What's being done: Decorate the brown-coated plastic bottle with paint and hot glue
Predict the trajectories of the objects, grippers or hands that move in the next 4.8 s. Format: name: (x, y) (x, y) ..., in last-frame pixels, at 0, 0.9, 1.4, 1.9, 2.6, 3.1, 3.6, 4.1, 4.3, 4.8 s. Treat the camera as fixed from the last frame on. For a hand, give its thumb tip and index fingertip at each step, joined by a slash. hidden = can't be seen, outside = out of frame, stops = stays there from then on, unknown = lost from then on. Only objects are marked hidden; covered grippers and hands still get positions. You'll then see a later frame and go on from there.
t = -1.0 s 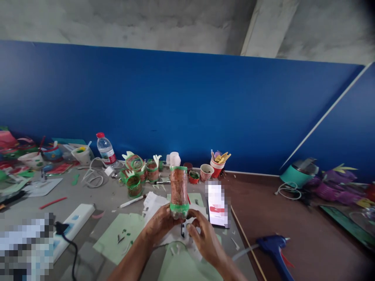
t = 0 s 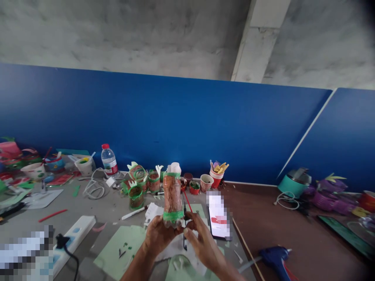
brown-coated plastic bottle with green rims: (172, 199) (172, 200) (173, 198) (170, 198) (174, 199) (182, 202) (181, 201) (178, 201) stops
left hand: (165, 215)/(172, 216) (163, 218)/(172, 215) (163, 214)/(172, 212) (166, 219)/(176, 211) (169, 221)/(176, 214) (174, 228)/(184, 213) (177, 225)/(182, 208) (181, 224)/(176, 205) (179, 224)/(171, 204) (180, 223)/(172, 205)
right hand: (184, 227)/(183, 214) (178, 229)/(177, 208) (173, 227)/(173, 214) (174, 228)/(175, 205) (195, 190)/(190, 189) (195, 189)/(194, 188) (195, 188)/(189, 188) stops

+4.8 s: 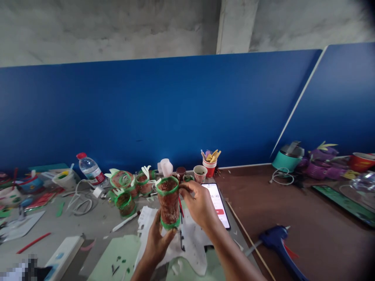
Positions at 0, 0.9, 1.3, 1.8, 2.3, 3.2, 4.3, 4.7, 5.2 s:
brown-coated plastic bottle with green rims: (169, 203) (170, 202) (170, 203) (171, 204) (170, 204) (161, 202) (163, 202) (169, 204) (172, 205)
left hand: (173, 226)/(164, 207) (174, 227)/(170, 209) (174, 227)/(171, 209) (175, 227)/(167, 209) (164, 230)/(175, 220) (148, 221)/(167, 217) (153, 221)/(168, 214) (160, 227)/(173, 224) (167, 230)/(170, 211)
right hand: (182, 190)/(175, 189) (184, 189)/(177, 189) (182, 188)/(176, 188) (185, 191)/(180, 191) (187, 187)/(185, 189) (189, 178)/(188, 191) (192, 179)/(188, 180) (184, 185)/(179, 187) (187, 185)/(180, 185)

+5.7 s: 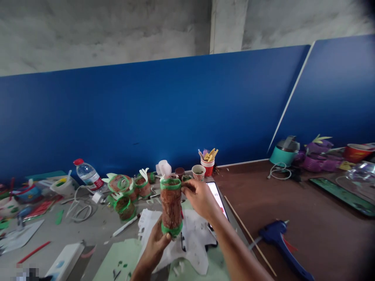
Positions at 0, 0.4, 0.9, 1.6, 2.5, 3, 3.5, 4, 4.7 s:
brown-coated plastic bottle with green rims: (172, 207) (173, 207) (160, 202) (159, 201) (156, 202) (154, 200) (147, 197) (149, 198) (160, 202)
left hand: (168, 232)/(171, 212) (173, 233)/(174, 211) (155, 224)/(168, 219) (151, 222)/(164, 215) (150, 223)/(164, 215) (146, 219)/(160, 212) (143, 214)/(152, 208) (149, 216)/(158, 212) (151, 221)/(165, 215)
right hand: (184, 188)/(178, 189) (186, 190)/(181, 191) (191, 180)/(187, 185) (192, 180)/(187, 177) (178, 195)/(171, 185) (176, 206)/(171, 211) (199, 173)/(195, 175) (192, 175)/(186, 175) (183, 186)/(180, 182)

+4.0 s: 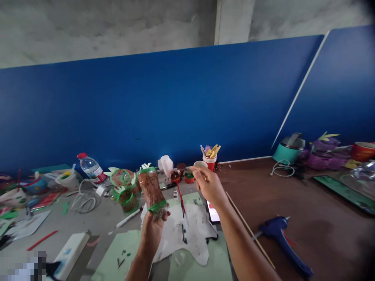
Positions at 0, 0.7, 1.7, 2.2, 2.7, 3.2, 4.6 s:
brown-coated plastic bottle with green rims: (151, 191) (162, 195) (166, 198) (164, 198) (170, 201) (168, 198) (212, 245)
left hand: (151, 209)/(160, 205) (153, 214)/(167, 209) (157, 217)/(174, 216) (155, 216)/(172, 214) (161, 232)/(180, 217) (167, 237)/(175, 202) outside/(216, 247)
right hand: (194, 170)/(188, 170) (185, 181)/(182, 177) (179, 186)/(171, 181) (180, 184)/(181, 194) (172, 206)/(170, 192) (174, 198)/(174, 190) (154, 249)/(147, 254)

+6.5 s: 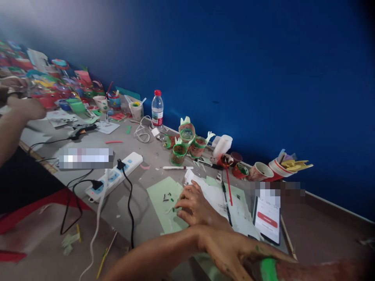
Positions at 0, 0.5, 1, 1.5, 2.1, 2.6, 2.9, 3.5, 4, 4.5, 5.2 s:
brown-coated plastic bottle with green rims: (311, 272) (330, 270) (225, 168) (241, 182) (243, 183) (244, 182) (236, 176) (237, 176) (240, 177) (241, 178) (241, 180)
small paint-stained paper scrap: hidden (185, 193) (229, 185) (301, 173) (285, 174) (293, 174) (285, 173) (269, 173) (263, 172) (265, 173) (271, 172)
left hand: (270, 244)/(275, 238) outside/(301, 274) (213, 204)/(229, 187) (227, 205)/(234, 198) (232, 208)/(235, 197) (234, 208)/(236, 199) (228, 199)/(229, 192) (232, 200)/(232, 195) (234, 202)/(235, 196) (237, 204)/(238, 193) (238, 207)/(237, 186)
right hand: (177, 214)/(175, 211) (184, 193)/(184, 196) unknown

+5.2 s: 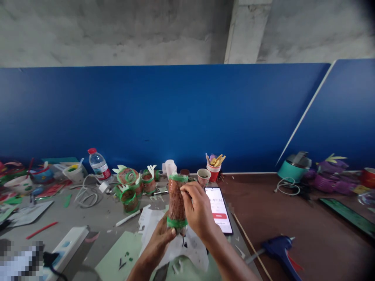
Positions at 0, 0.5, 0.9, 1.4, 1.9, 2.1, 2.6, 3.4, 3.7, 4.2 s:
brown-coated plastic bottle with green rims: (177, 201) (177, 201) (177, 201) (178, 201) (176, 200) (176, 200) (171, 195) (162, 195) (167, 199) (164, 196)
small paint-stained paper scrap: (180, 188) (178, 189) (178, 189) (181, 187) (181, 187) (181, 187) (188, 182) hidden hidden hidden
left hand: (175, 229)/(179, 207) (175, 229)/(181, 209) (177, 228)/(181, 208) (178, 229)/(182, 209) (174, 227)/(180, 210) (174, 227)/(180, 209) (170, 220)/(173, 214) (153, 225)/(166, 211) (156, 228)/(170, 218) (162, 223)/(169, 210)
right hand: (187, 190)/(179, 191) (185, 192)/(177, 192) (186, 191)/(178, 192) (187, 190)/(180, 188) (189, 190)/(182, 188) (188, 189)/(181, 189) (194, 185)/(189, 183) (185, 221)/(181, 201) (196, 241)/(189, 238) (282, 259)/(284, 247)

